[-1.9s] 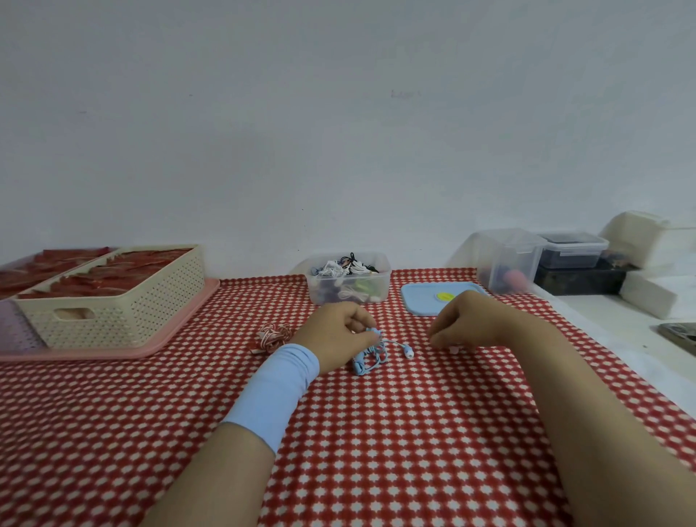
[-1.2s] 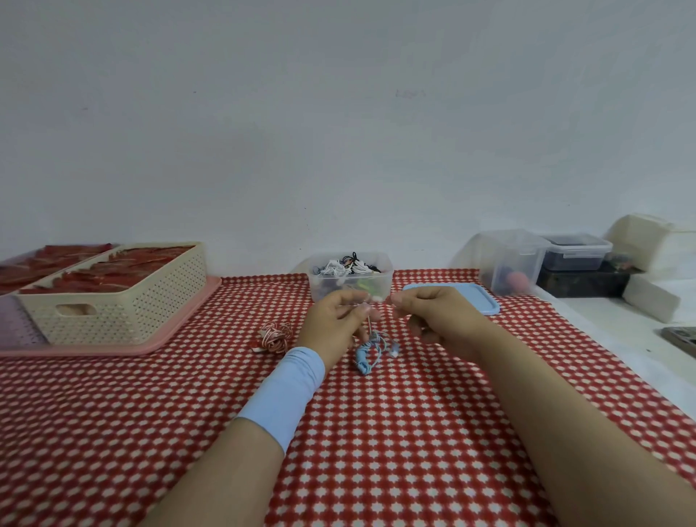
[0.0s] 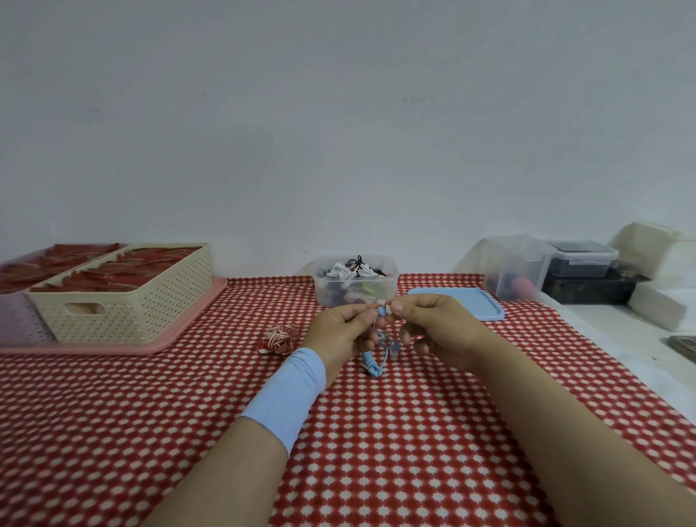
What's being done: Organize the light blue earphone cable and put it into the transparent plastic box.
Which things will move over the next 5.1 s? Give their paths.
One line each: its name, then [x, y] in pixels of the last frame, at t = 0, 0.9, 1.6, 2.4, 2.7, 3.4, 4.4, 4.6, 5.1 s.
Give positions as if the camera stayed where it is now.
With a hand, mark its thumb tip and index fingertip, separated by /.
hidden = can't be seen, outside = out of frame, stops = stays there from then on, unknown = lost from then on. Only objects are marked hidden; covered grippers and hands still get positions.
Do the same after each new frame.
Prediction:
left hand: [375, 313]/[385, 310] [376, 318]/[385, 315] [377, 319]/[383, 326] [380, 327]/[390, 324] [380, 332]/[388, 332] [381, 331]/[379, 322] [378, 319]/[385, 317] [378, 321]/[384, 322] [376, 311]/[382, 317]
right hand: [391, 307]/[381, 312] [388, 314]/[383, 315] [383, 325]/[382, 317] [388, 323]/[375, 326] [385, 328]/[378, 331] [387, 325]/[382, 320] [388, 317]/[374, 320] [384, 321]/[372, 325] [388, 325]/[381, 307]

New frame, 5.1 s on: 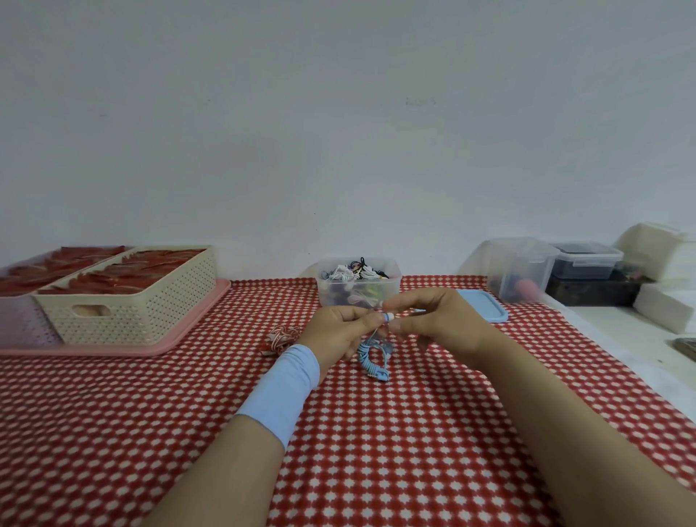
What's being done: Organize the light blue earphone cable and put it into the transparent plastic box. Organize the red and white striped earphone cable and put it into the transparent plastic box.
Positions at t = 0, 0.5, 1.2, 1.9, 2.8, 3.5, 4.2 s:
light blue earphones: [374, 359] [374, 358] [368, 343] [374, 263] hidden hidden hidden
red and white striped earphones: [282, 341] [282, 341] [282, 341] [282, 341] [276, 343] [371, 312] [352, 354]
left hand: [379, 313]/[384, 319] [379, 321]/[379, 321] [363, 341]/[369, 330] [363, 260]/[369, 257] [298, 335]/[287, 333] [365, 301]/[378, 298] [375, 333]/[375, 330]
right hand: [390, 327]/[383, 309] [391, 314]/[387, 301] [367, 348]/[365, 336] [379, 264]/[378, 257] [293, 335]/[291, 323] [387, 302]/[380, 308] [389, 342]/[366, 324]

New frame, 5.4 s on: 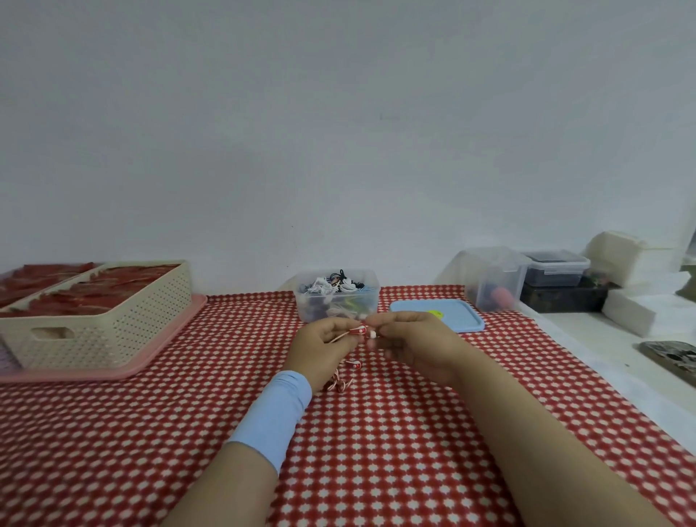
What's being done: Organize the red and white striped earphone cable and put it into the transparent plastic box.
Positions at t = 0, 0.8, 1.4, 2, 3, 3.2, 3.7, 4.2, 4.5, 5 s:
left hand: [360, 336]/[364, 326] [358, 329]/[364, 318] [346, 318]/[360, 317] [353, 319]/[359, 315] [360, 327]/[366, 325] [359, 322]/[366, 322] [359, 327]/[364, 323] [363, 333]/[370, 330] [362, 332]/[369, 329] [357, 329]/[360, 324]
right hand: [378, 333]/[365, 326] [368, 327]/[358, 327] [365, 325]/[357, 324] [365, 326]/[355, 324] [365, 329]/[359, 327] [368, 325]/[362, 316] [369, 330]/[361, 327] stops

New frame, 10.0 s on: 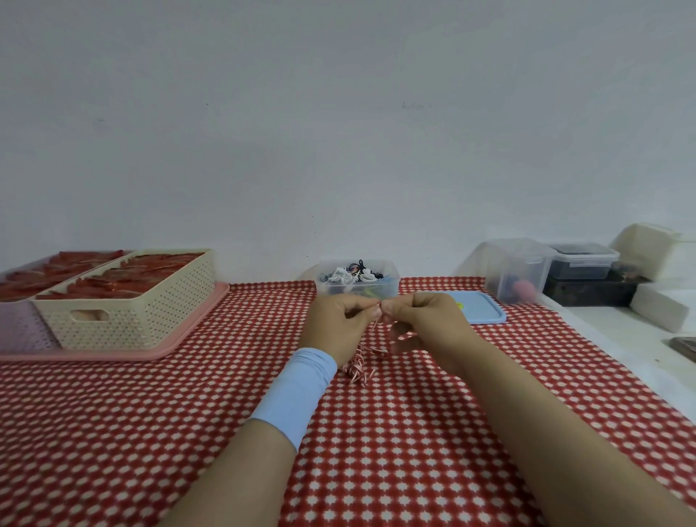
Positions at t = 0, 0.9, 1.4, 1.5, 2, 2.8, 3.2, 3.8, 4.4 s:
left hand: [376, 308]/[381, 300] [381, 321]/[384, 315] [381, 322]/[386, 318] [382, 320]/[386, 314] [382, 323]/[380, 317] [376, 328]/[375, 299] [361, 323]/[359, 312] [381, 341]/[383, 337] [377, 312]/[384, 307]
right hand: [382, 307]/[380, 313] [384, 323]/[380, 320] [384, 321]/[378, 320] [385, 319]/[379, 316] [383, 321]/[380, 316] [448, 362]/[451, 358] [404, 336]/[396, 340] [402, 353]/[396, 350] [387, 315]/[379, 316]

